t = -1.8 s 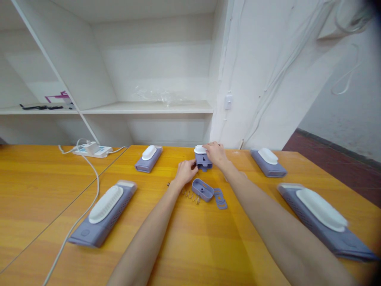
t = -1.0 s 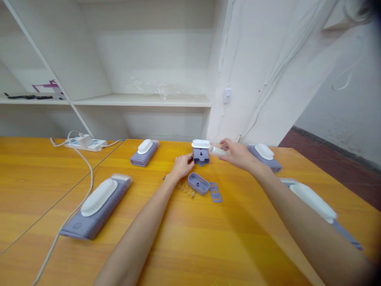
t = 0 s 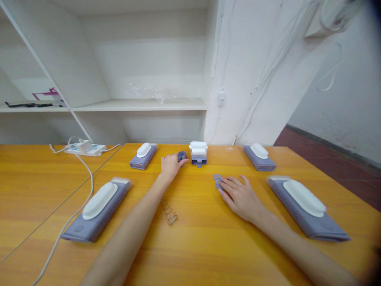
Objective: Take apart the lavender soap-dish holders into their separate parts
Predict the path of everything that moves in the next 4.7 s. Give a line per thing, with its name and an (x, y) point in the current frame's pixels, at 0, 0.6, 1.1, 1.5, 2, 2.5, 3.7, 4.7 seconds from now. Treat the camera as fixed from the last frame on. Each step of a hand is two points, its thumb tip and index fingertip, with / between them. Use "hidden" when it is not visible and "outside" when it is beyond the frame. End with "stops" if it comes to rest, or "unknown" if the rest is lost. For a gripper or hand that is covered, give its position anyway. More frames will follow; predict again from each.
flat lavender slotted plate: (218, 182) (203, 175) (198, 170) stops
metal coil spring: (168, 211) (168, 211) (153, 217) (208, 185) (223, 159) (209, 162) stops
lavender holder body: (307, 211) (307, 211) (307, 211) (307, 211) (307, 211) (307, 211) (294, 207) (214, 214)
white oval brush: (304, 197) (304, 197) (304, 197) (304, 197) (304, 197) (304, 197) (294, 193) (217, 205)
left hand: (187, 160)/(178, 160) (181, 167)/(179, 161) (161, 211)/(161, 196) (195, 190)/(190, 179) (188, 199)/(188, 191) (190, 201)/(190, 193) (190, 204)/(191, 196) (212, 244)/(206, 199)
right hand: (221, 191)/(217, 185) (199, 184)/(202, 177) (192, 178)/(197, 172) (208, 196)/(207, 181) (226, 163)/(226, 158) (220, 159)/(221, 155) (284, 200)/(291, 190) (217, 216)/(217, 190)

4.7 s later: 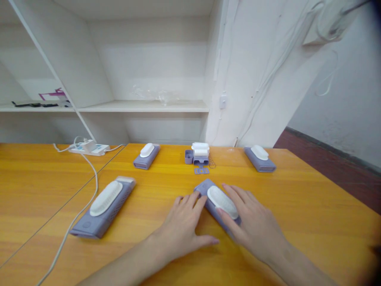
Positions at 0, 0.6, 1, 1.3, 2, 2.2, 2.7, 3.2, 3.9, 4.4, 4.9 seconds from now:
lavender holder body: (220, 209) (207, 200) (197, 192) (190, 178) (193, 177) (191, 178) (192, 177) (194, 174) (195, 180) (188, 187) (185, 186)
white oval brush: (222, 202) (205, 191) (197, 183) (187, 172) (192, 171) (191, 173) (191, 170) (193, 168) (195, 173) (189, 181) (187, 180)
clear plastic roller cover: hidden hidden (214, 189) (223, 183) (225, 185) (226, 186) stops
white lint roller: hidden hidden (213, 189) (205, 172) (209, 175) (207, 176) (209, 175) (217, 171) (224, 188) stops
left hand: (216, 240)/(210, 197) (207, 214)/(207, 180) (198, 201)/(197, 175) (192, 188)/(189, 166) (193, 188)/(193, 162) (193, 189)/(193, 162) (192, 186)/(190, 159) (197, 186)/(192, 157) (198, 192)/(195, 160) (191, 190)/(188, 170) (201, 185)/(198, 180)
right hand: (221, 214)/(221, 189) (217, 212)/(206, 182) (218, 202)/(208, 175) (218, 189)/(218, 173) (203, 187)/(206, 169) (202, 188)/(208, 174) (203, 186)/(212, 173) (210, 183)/(223, 174) (221, 190)/(222, 166) (198, 197)/(199, 169) (196, 198)/(198, 170)

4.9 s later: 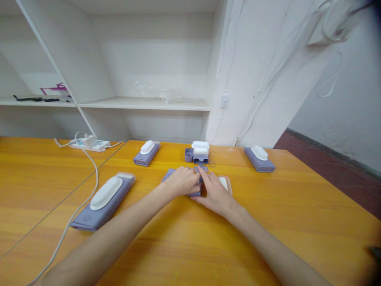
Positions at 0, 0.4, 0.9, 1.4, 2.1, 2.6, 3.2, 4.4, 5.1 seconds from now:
lavender holder body: (184, 184) (184, 184) (183, 183) (183, 184) (183, 185) (184, 184) (184, 179) (188, 162) (191, 165)
white oval brush: (186, 178) (187, 179) (183, 176) (180, 176) (197, 165) (237, 167) (235, 188) stops
lavender oval end cup: (168, 176) (168, 177) (168, 178) (167, 179) (166, 182) hidden hidden (194, 177) (194, 184)
left hand: (200, 183)/(197, 178) (199, 184)/(197, 183) (201, 178)/(199, 174) (196, 177)/(199, 174) (194, 148)/(196, 159) (191, 190)/(187, 175) (184, 193)/(183, 169) (188, 164)/(185, 157) (195, 155)/(186, 154)
right hand: (195, 196)/(198, 168) (195, 197)/(196, 170) (195, 195)/(198, 166) (196, 195)/(198, 168) (190, 189)/(204, 158) (235, 166)/(238, 154) (238, 181)/(237, 167) (200, 175)/(208, 159) (191, 183)/(190, 181)

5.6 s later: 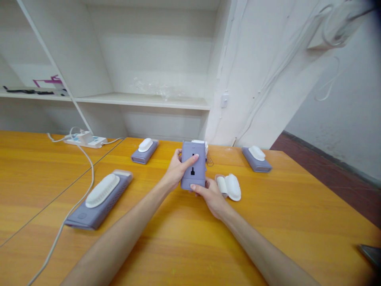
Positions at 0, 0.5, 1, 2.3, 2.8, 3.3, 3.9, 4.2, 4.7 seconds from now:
lavender holder body: (193, 164) (194, 163) (186, 152) (177, 175) (176, 171) stops
white lint roller: (222, 185) (222, 185) (222, 185) (222, 185) hidden hidden (220, 183) (224, 177) (218, 184)
lavender oval end cup: (193, 184) (196, 182) (184, 192) (204, 197) stops
flat lavender slotted plate: hidden hidden hidden (175, 200) (197, 183) (204, 182) stops
metal coil spring: hidden hidden (183, 180) (153, 228) (169, 213) (183, 201) (183, 197) (185, 194) (188, 190)
left hand: (197, 156)/(188, 154) (195, 154)/(186, 152) (187, 145)/(181, 144) (177, 171)/(171, 173) (191, 191)/(192, 189) (191, 177)/(194, 175) (190, 174)/(195, 174) (192, 176)/(195, 174) (195, 171)/(192, 168)
right hand: (192, 185)/(191, 181) (194, 181)/(193, 184) (183, 198)/(184, 187) (180, 206)/(182, 207) (202, 185)/(204, 193) (207, 180)/(210, 180) (217, 190)/(216, 170) (222, 186)/(221, 164) (216, 190)/(214, 171)

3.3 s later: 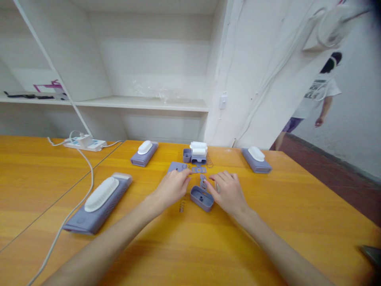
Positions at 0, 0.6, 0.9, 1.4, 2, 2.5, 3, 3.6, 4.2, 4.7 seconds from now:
lavender holder body: (176, 170) (176, 170) (176, 170) (176, 170) (223, 168) hidden hidden (281, 203) stops
white oval brush: (232, 189) (232, 189) (232, 189) (232, 189) (232, 189) (232, 189) (232, 189) (228, 189) (245, 195) (278, 190)
metal coil spring: (183, 203) (183, 199) (185, 196) (188, 191) (187, 190) stops
left hand: (191, 178)/(194, 176) (189, 176)/(195, 175) (191, 177)/(195, 176) (195, 172)/(192, 169) (206, 190)/(201, 166) (173, 188)/(172, 185) stops
right hand: (207, 181)/(209, 181) (217, 191)/(216, 171) (222, 187)/(220, 165) (216, 191)/(214, 172) (222, 162)/(230, 151) unknown

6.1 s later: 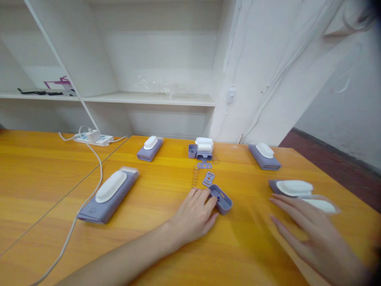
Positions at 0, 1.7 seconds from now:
lavender oval end cup: (221, 199) (274, 201)
left hand: (218, 217)/(221, 202) (206, 213)/(206, 202)

